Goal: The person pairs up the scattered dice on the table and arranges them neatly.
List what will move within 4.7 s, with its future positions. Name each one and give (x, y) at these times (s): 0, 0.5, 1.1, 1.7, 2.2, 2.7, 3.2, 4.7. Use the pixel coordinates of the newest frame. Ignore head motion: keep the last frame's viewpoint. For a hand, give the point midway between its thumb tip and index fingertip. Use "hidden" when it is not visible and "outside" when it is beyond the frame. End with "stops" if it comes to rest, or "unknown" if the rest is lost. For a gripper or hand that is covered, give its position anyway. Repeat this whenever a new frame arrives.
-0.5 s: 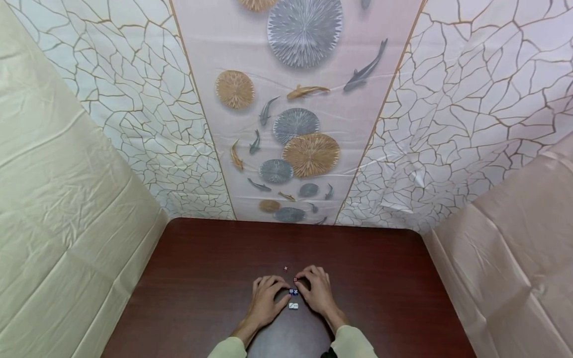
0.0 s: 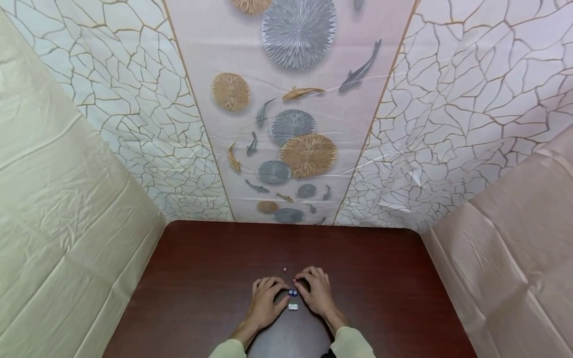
left hand: (295, 291) (293, 291) (286, 281) (283, 272) (288, 271) (290, 271) (291, 270) (288, 276)

